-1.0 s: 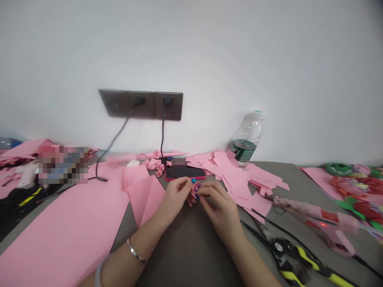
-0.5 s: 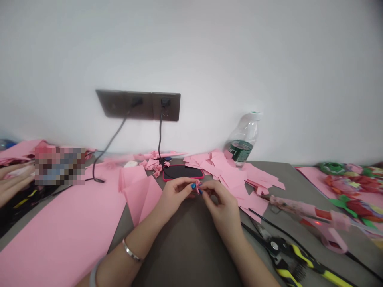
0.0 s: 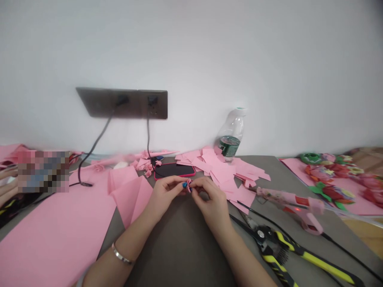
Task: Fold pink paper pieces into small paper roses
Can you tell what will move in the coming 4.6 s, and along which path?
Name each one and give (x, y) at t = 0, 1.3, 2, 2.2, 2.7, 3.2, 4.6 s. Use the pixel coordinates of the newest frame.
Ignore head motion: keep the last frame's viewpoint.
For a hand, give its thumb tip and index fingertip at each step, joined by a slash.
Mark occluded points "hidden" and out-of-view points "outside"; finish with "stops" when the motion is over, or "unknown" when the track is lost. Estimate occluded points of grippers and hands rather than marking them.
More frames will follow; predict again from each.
right hand: (195, 188)/(189, 189) (192, 184)/(190, 183) (195, 187)/(187, 186) (195, 186)/(188, 185) (195, 185)/(191, 189) (199, 184)/(194, 179) (193, 185)/(191, 186)

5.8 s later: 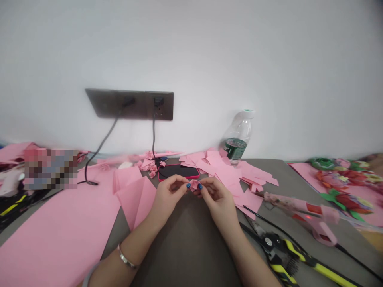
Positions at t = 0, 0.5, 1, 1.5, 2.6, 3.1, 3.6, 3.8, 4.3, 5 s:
left hand: (190, 184)/(191, 184) (192, 188)/(194, 191) (192, 190)/(194, 193) (190, 185)/(189, 188) (193, 186)/(193, 189) (192, 183)/(190, 186) (190, 181)/(188, 185) (191, 183)/(187, 187) (192, 183)/(188, 186) (191, 183)/(188, 181)

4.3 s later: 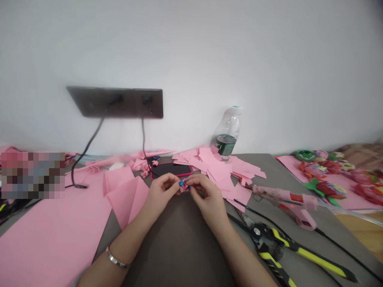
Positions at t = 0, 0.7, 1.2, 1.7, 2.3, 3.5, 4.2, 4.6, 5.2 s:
left hand: (183, 182)/(180, 184) (182, 181)/(180, 179) (186, 187)/(184, 193) (185, 184)/(181, 187) (181, 179)/(181, 183) (184, 182)/(183, 183) (182, 180)/(179, 181) (186, 188)/(183, 192) (182, 181)/(180, 185)
right hand: (191, 187)/(186, 187) (191, 186)/(188, 186) (192, 187)/(190, 187) (189, 185)/(194, 184) (188, 184)/(189, 182) (191, 181)/(188, 180) (189, 183)/(187, 182) (190, 184)/(186, 185) (194, 182)/(192, 179)

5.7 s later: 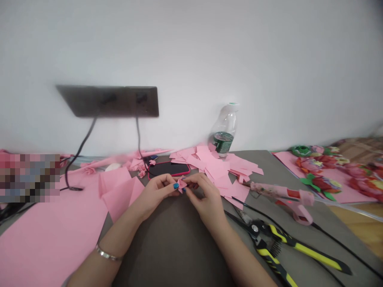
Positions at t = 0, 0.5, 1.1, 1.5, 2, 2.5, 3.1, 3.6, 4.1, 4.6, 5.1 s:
left hand: (181, 184)/(174, 190) (182, 187)/(176, 192) (183, 185)/(183, 182) (184, 189)/(186, 182) (181, 182)/(182, 176) (182, 183)/(179, 186) (182, 183)/(184, 178) (183, 186)/(186, 179) (184, 188)/(186, 180) (182, 189)/(186, 181) (180, 180)/(182, 176)
right hand: (187, 186)/(182, 185) (188, 187)/(185, 187) (186, 185)/(186, 185) (185, 185)/(188, 185) (187, 185)/(187, 179) (190, 185)/(182, 185) (189, 186)/(183, 187) (190, 187)/(183, 190) (189, 187)/(184, 189) (189, 187)/(187, 185) (193, 181)/(190, 176)

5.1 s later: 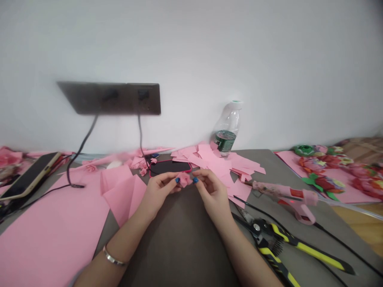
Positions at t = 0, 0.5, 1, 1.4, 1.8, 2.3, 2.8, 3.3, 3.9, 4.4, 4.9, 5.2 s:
small pink paper rose: (185, 179) (183, 181) (183, 185) (184, 184) (184, 186) (184, 187) (183, 189) (182, 188) (182, 192) (187, 185) (185, 186) (184, 187)
left hand: (182, 179)/(183, 174) (181, 178)/(182, 176) (178, 181)/(184, 181) (182, 179)/(181, 178) (178, 182)/(185, 182) (179, 181)/(185, 182) (179, 182)/(185, 184) (179, 181)/(181, 180) (182, 184)/(186, 187) (185, 183)/(188, 178) stops
right hand: (195, 180)/(192, 175) (189, 182)/(189, 181) (186, 184)/(185, 183) (191, 181)/(190, 180) (193, 182)/(189, 183) (189, 183)/(188, 183) (189, 186)/(187, 187) (186, 186)/(186, 187) (187, 187)/(185, 191) (193, 181)/(191, 183) (193, 183)/(191, 184) (191, 185)/(189, 188)

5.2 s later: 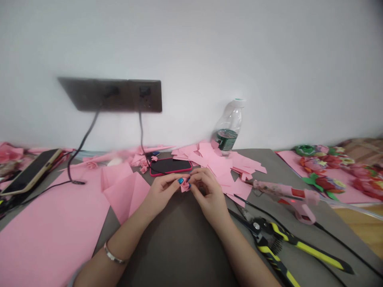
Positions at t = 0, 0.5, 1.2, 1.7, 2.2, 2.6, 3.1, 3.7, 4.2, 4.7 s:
left hand: (184, 179)/(191, 177) (185, 180)/(192, 182) (188, 183)/(192, 182) (186, 182)/(192, 181) (188, 186)/(191, 176) (187, 185)/(191, 179) (185, 180)/(190, 183) (185, 182)/(183, 194) (188, 184)/(190, 180) (186, 180)/(186, 180)

